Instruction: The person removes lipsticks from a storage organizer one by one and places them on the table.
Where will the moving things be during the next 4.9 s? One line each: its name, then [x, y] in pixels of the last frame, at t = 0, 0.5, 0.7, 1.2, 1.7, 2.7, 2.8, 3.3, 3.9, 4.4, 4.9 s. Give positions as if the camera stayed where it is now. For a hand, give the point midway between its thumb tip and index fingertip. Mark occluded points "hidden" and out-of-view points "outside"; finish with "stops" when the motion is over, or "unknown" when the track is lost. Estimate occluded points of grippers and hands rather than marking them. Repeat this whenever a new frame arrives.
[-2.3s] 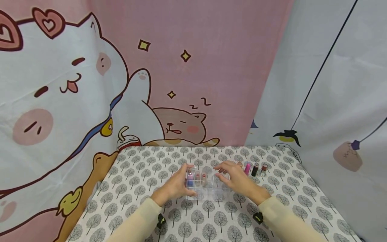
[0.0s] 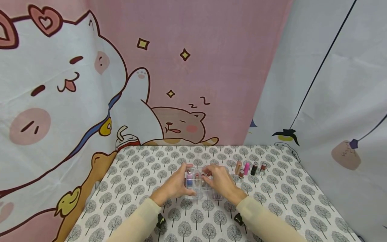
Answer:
clear beige lipstick tube: [203, 179] [203, 178] [203, 178] [203, 178] [203, 177] [203, 175] [203, 174] [205, 173] [206, 172] [213, 172] [218, 171]
right hand: [207, 175] [207, 175] [207, 176] [207, 175] [208, 174] [209, 170] [209, 169] [210, 168] [213, 167] [219, 167] [224, 166]

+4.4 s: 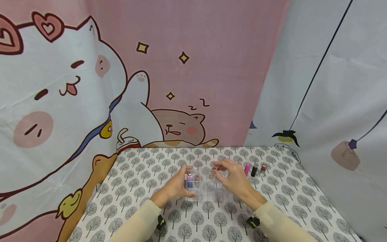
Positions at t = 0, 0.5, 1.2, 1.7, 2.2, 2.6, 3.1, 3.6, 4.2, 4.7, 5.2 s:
clear beige lipstick tube: [212, 173] [218, 172] [224, 170] [231, 168] [239, 166] [245, 164] [248, 167] [247, 172] [248, 176] stops
right hand: [218, 168] [224, 167] [231, 166] [238, 163] [247, 160] [253, 159] [256, 162] [255, 169] [255, 173] stops

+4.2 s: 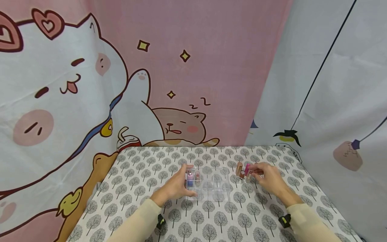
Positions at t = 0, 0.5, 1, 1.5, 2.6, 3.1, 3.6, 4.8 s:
right hand: [255, 173] [256, 173] [256, 174] [255, 168] [233, 170] [216, 173] [208, 174] [201, 177]

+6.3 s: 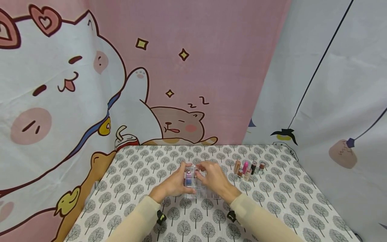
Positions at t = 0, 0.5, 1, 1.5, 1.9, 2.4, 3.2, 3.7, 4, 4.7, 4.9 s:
clear pink lipstick tube: [196, 175] [197, 174] [202, 172] [211, 170] [221, 168] [231, 167] [252, 163] [258, 165] [257, 170] stops
right hand: [200, 170] [202, 169] [207, 168] [217, 165] [228, 163] [239, 162] [260, 157] [266, 161] [264, 167] [262, 171] [262, 171]

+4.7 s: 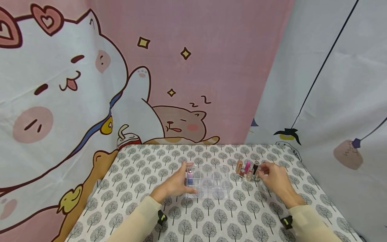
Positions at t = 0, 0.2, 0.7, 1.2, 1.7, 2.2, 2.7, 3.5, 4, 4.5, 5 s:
right hand: [264, 171] [264, 171] [264, 169] [264, 166] [251, 163] [228, 169] [212, 171] [198, 174] [195, 175] stops

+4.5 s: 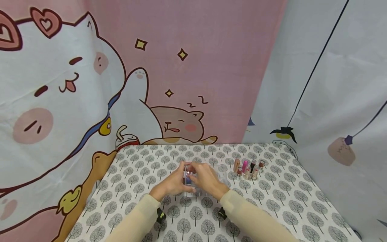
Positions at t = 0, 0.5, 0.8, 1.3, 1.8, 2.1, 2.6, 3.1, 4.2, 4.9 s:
pink and blue lipstick: [188, 177] [188, 177] [188, 177] [189, 175] [190, 174] [191, 172] [196, 172] [205, 171] [236, 161] [262, 155]
right hand: [192, 174] [192, 175] [194, 173] [195, 173] [195, 172] [196, 171] [202, 170] [211, 167] [243, 158] [269, 150]

